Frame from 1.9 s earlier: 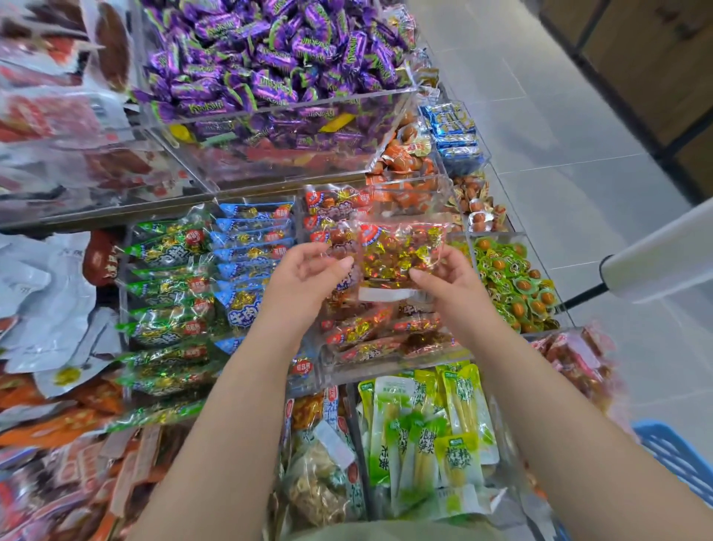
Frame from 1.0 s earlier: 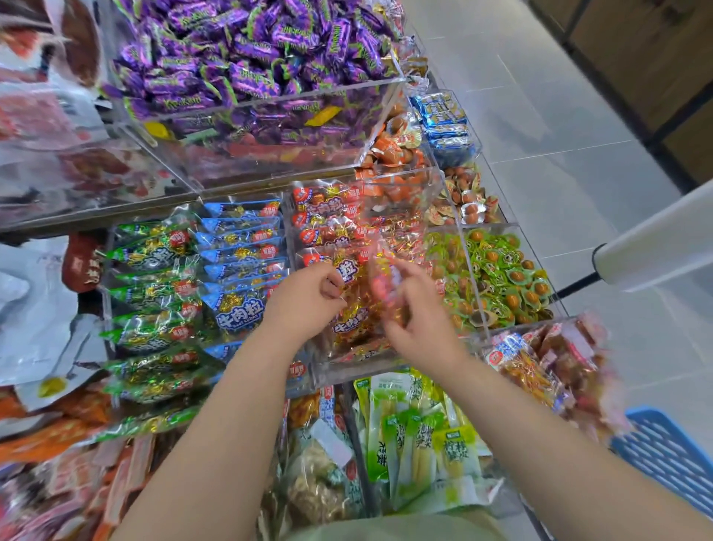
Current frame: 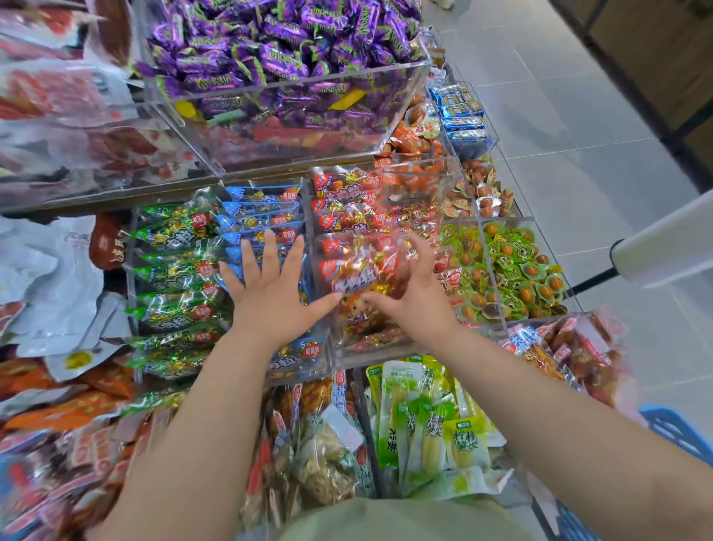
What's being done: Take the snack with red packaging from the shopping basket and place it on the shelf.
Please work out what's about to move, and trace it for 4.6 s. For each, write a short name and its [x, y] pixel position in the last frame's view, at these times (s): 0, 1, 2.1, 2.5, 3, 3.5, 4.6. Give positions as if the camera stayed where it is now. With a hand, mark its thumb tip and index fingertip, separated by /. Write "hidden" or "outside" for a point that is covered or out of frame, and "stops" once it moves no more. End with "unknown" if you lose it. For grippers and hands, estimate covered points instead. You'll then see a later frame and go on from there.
left hand: [341, 292]/[296, 233] [354, 324]/[309, 231] [349, 318]/[310, 235] [348, 314]/[309, 234] [339, 288]/[315, 231] [336, 291]/[338, 280] outside
right hand: [362, 294]/[407, 231] [381, 307]/[376, 291] [362, 341]/[362, 301] [349, 330]/[355, 300] [348, 337]/[348, 295] [412, 294]/[406, 290] outside

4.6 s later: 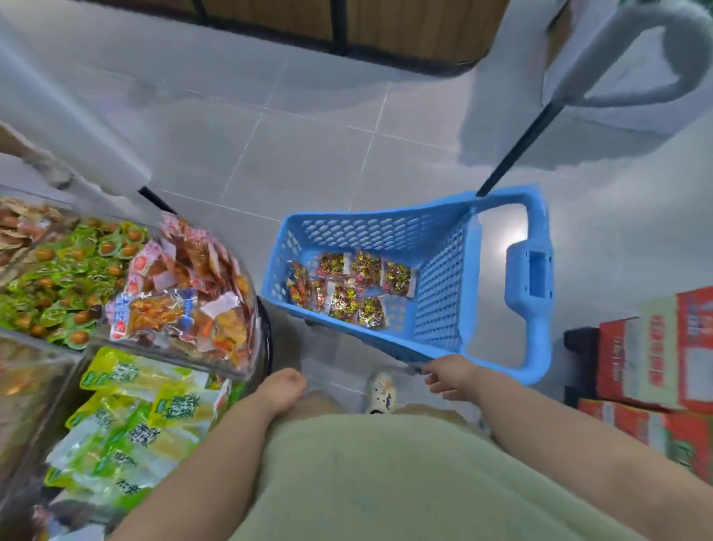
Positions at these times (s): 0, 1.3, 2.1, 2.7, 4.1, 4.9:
red beef snack packet: [333, 264] [333, 264] [333, 264] [333, 264] [357, 252] [264, 295]
red beef snack packet: hidden hidden hidden [344, 301] [310, 270] [241, 346]
red beef snack packet: [369, 311] [345, 299] [351, 289] [307, 283] hidden hidden
left hand: [302, 384]/[303, 394] [310, 289]/[312, 291] [355, 275]/[349, 281] [312, 271]/[307, 267] [309, 258]/[295, 257] [228, 332]/[211, 323]
right hand: [425, 371]/[428, 376] [353, 297]/[364, 298] [360, 286]/[358, 287] [357, 293]/[357, 295] [361, 264]/[367, 266] [266, 306]/[277, 267]

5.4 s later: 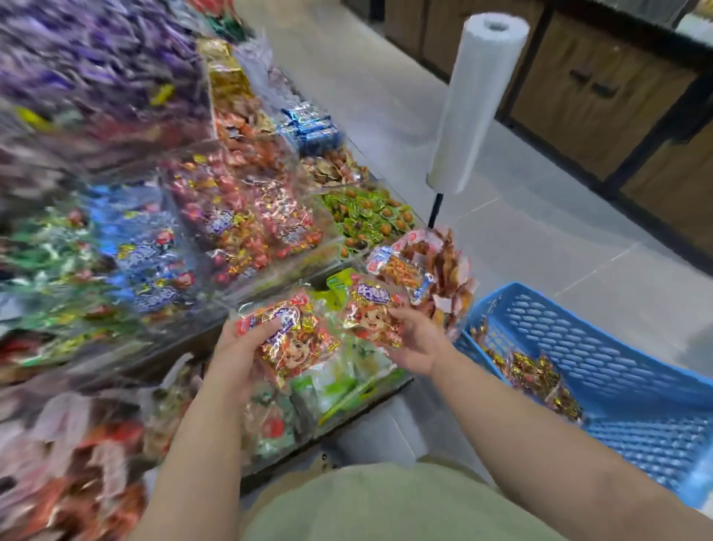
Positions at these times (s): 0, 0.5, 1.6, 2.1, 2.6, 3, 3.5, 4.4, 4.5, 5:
red beef snack packet: [373, 310] [275, 245] [261, 165] [260, 167] [261, 166] [253, 157] [252, 154] stops
red beef snack packet: [290, 336] [143, 300] [171, 216] [185, 212] [180, 215] [186, 214] [242, 149] [261, 162] stops
red beef snack packet: hidden hidden hidden hidden hidden hidden [187, 210] [171, 219] [174, 218] [203, 196]
left hand: [282, 324]/[272, 316] [129, 285]/[120, 277] [160, 204]/[145, 202] [171, 195]/[161, 198] [165, 199]/[157, 203] [171, 195]/[160, 204] [163, 179]/[151, 203] [161, 207]/[151, 209] [162, 208]/[153, 209] [191, 201]/[189, 189]
right hand: [383, 314]/[376, 309] [277, 242]/[280, 233] [264, 157]/[278, 140] [253, 184]/[265, 168] [250, 180]/[265, 157] [245, 161]/[246, 158] [249, 161]/[258, 145] [264, 185]/[260, 157] [254, 188]/[256, 167] [228, 162]/[227, 166]

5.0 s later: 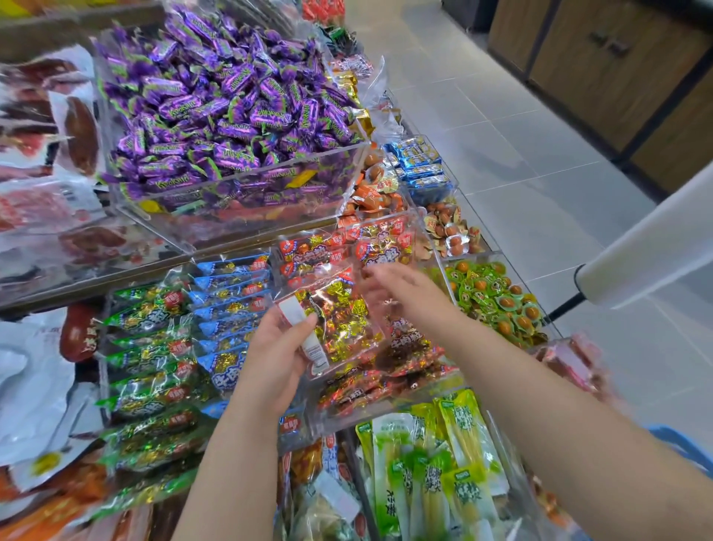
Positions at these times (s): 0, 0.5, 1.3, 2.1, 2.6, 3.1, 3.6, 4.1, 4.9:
red beef snack packet: [332, 320] [339, 339] [401, 256] [394, 271] [390, 271] [390, 271] hidden hidden hidden
left hand: [314, 318]/[314, 300] [316, 305]/[329, 298] [310, 326]/[264, 293] [297, 337]/[269, 291] [306, 337]/[270, 298] [499, 471]/[500, 456] outside outside [662, 523]/[663, 529]
right hand: [367, 275]/[361, 273] [356, 355]/[339, 343] [417, 267]/[422, 223] [383, 304]/[394, 275] [401, 318]/[405, 300] [546, 540]/outside outside outside outside

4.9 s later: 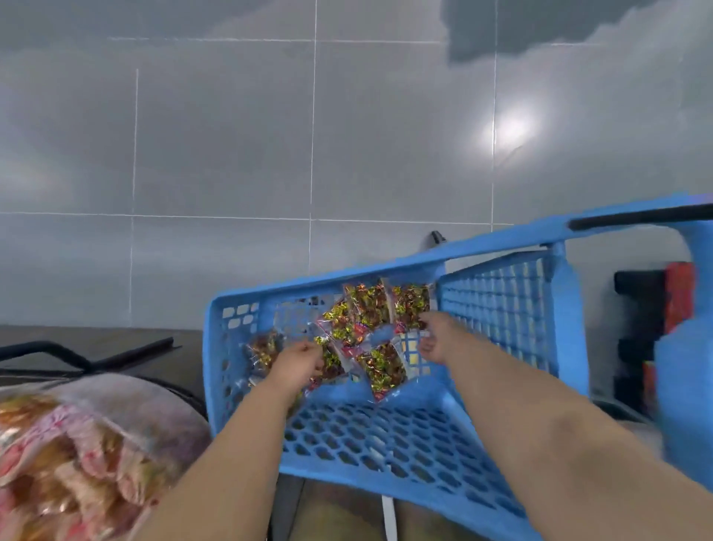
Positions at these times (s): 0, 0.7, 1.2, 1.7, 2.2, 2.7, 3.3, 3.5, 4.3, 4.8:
red beef snack packet: [382, 369] [382, 369] [382, 369] [382, 369] [382, 369] [381, 361] [378, 366] [349, 412] outside outside
red beef snack packet: [368, 303] [368, 303] [372, 300] [376, 317] [320, 372] [315, 381] [321, 414] [313, 449] outside outside
red beef snack packet: [409, 305] [386, 342] [330, 358] [305, 361] [298, 348] hidden hidden hidden hidden hidden
left hand: [320, 347]/[324, 352] [337, 320]/[340, 332] [334, 350]/[302, 332] [298, 346]/[295, 334] [324, 343]/[317, 339] [308, 358]/[308, 359] [308, 389]/[309, 382] [295, 422]/[301, 411] outside outside
right hand: [419, 317]/[418, 324] [398, 348]/[392, 350] [369, 293]/[395, 286] [366, 314]/[398, 313] [316, 362]/[325, 348] [369, 372]/[408, 355] [379, 374]/[383, 339] [354, 433]/[342, 385] outside outside

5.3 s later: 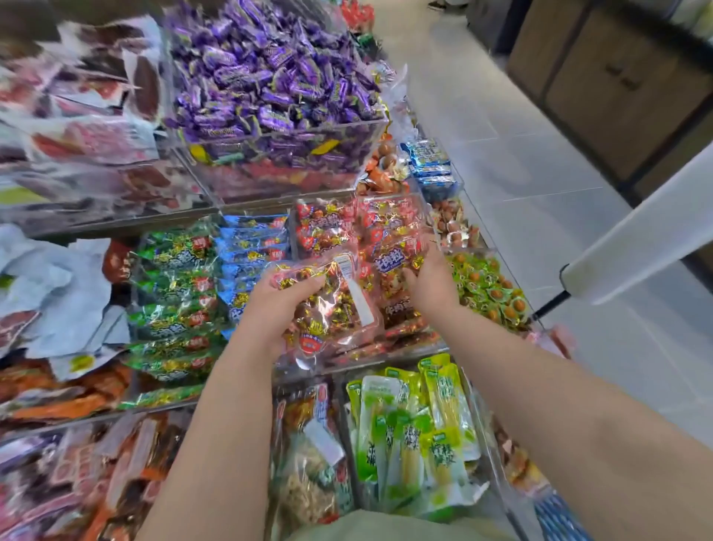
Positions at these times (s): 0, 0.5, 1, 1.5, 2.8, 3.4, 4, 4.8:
red beef snack packet: [398, 264] [398, 272] [391, 252] [387, 248] [402, 248] [402, 248] hidden hidden
red beef snack packet: [332, 307] [326, 298] [326, 298] [330, 298] [352, 291] [389, 299] [397, 260] [395, 263]
red beef snack packet: hidden hidden hidden hidden hidden [339, 304] [321, 300] [324, 303]
left hand: [331, 275]/[303, 264] [328, 263]/[294, 262] [321, 275]/[301, 270] [324, 274]/[296, 268] [345, 274]/[326, 265] [346, 273]/[332, 265] [319, 280]/[311, 273] [318, 274]/[302, 270]
right hand: [404, 267]/[428, 236] [404, 304]/[408, 248] [398, 264]/[393, 224] [403, 270]/[393, 222] [390, 304]/[379, 269] [385, 317]/[382, 261] [399, 277]/[382, 233] [377, 292]/[400, 230]

